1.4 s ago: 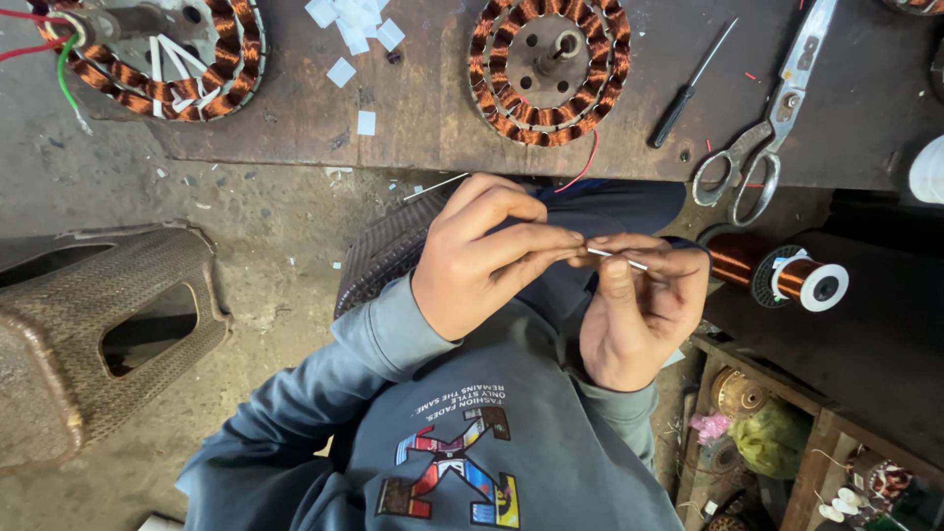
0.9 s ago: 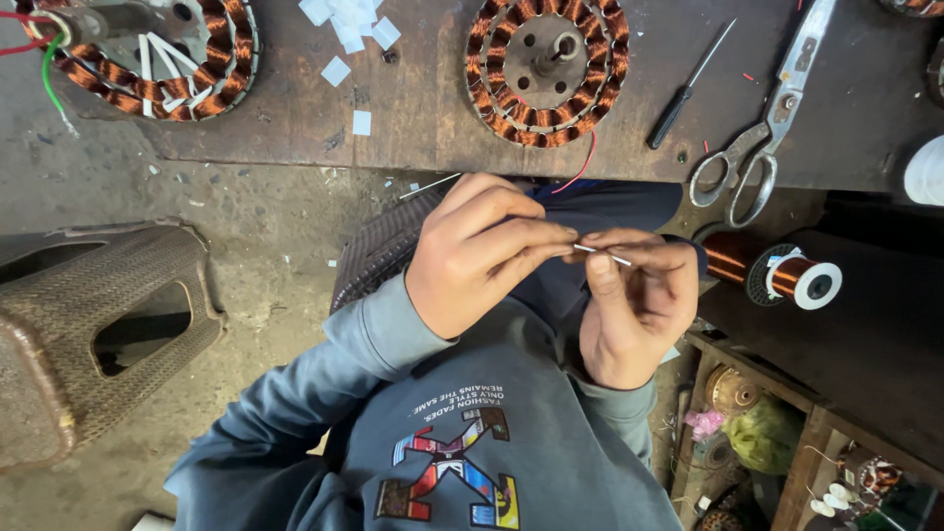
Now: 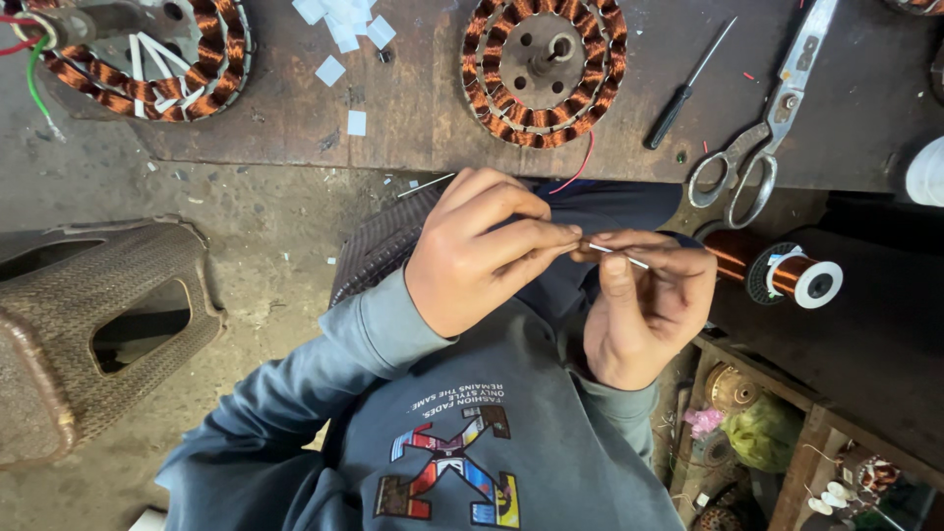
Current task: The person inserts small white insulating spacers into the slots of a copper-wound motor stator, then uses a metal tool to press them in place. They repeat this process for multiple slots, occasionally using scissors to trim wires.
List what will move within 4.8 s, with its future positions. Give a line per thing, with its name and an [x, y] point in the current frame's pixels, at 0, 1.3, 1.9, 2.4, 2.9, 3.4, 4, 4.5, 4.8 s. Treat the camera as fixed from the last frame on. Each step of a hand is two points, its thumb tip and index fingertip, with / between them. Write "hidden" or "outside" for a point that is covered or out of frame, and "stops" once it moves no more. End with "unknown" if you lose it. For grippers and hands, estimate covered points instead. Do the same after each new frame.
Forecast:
short white insulating sleeve: [618, 255] [612, 254] [604, 243] [577, 230] [522, 201] [509, 181] [539, 197] [535, 138] [542, 146]
left hand: [556, 251]/[566, 231] [557, 253]/[565, 232] [546, 245]/[546, 219] [549, 236]/[561, 204] [509, 227]/[511, 186] [508, 222]/[512, 202] [533, 245]/[547, 223] [539, 252]/[555, 228] [508, 175]/[509, 126]
right hand: [614, 256]/[641, 261] [607, 257]/[639, 257] [598, 248]/[628, 248] [567, 236]/[587, 235] [578, 260]/[596, 260] [517, 197]/[527, 165] [545, 221]/[569, 203] [535, 183]/[555, 169] [573, 166]/[577, 154]

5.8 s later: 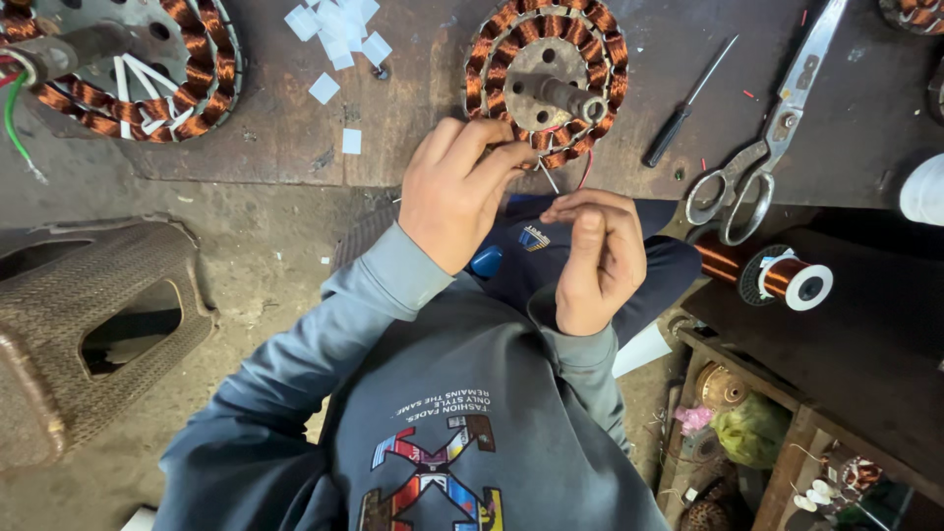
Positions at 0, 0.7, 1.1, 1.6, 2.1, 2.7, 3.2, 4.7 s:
short white insulating sleeve: [549, 177] [546, 174] [543, 163] [537, 166] [534, 156] [537, 159] [536, 155] [545, 152]
copper-wound stator with a red lead: [544, 83] [540, 76] [539, 73] [536, 74] [530, 70] [531, 68] [533, 65] [547, 70]
left hand: [518, 176]/[528, 149] [511, 170]/[518, 146] [503, 166]/[509, 144] [504, 167]/[508, 143] [502, 167]/[506, 143] [501, 163]/[506, 140] [499, 161]/[507, 136] [511, 160]/[518, 137]
right hand: [588, 211]/[570, 215] [541, 179]/[549, 163] [538, 167]/[547, 152] [531, 167]/[540, 157] [538, 167]/[544, 148] [532, 167]/[542, 153] [532, 161]/[542, 146] [544, 159]/[550, 142]

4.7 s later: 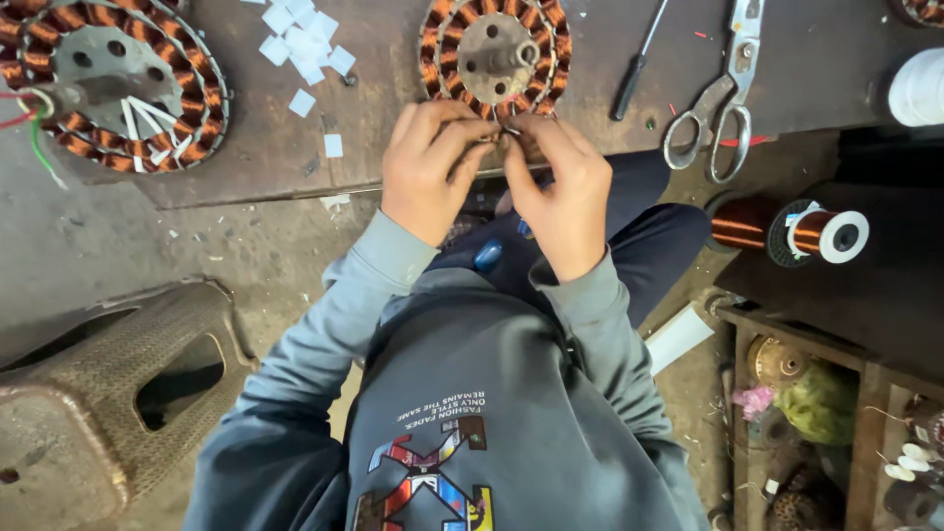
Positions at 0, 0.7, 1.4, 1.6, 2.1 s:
copper-wound stator with a red lead: [494, 53] [533, 49] [500, 78] stops
small white insulating paper square: [333, 145] [333, 145] [322, 169] [347, 181] [320, 115]
left hand: [484, 147]/[484, 123] [497, 145]/[500, 119] [317, 203]/[325, 191] [336, 198]/[329, 189] [314, 128]/[314, 103]
right hand: [513, 140]/[514, 121] [523, 143]/[534, 117] [632, 196]/[655, 174] [588, 219]/[596, 205] [624, 195]/[630, 184]

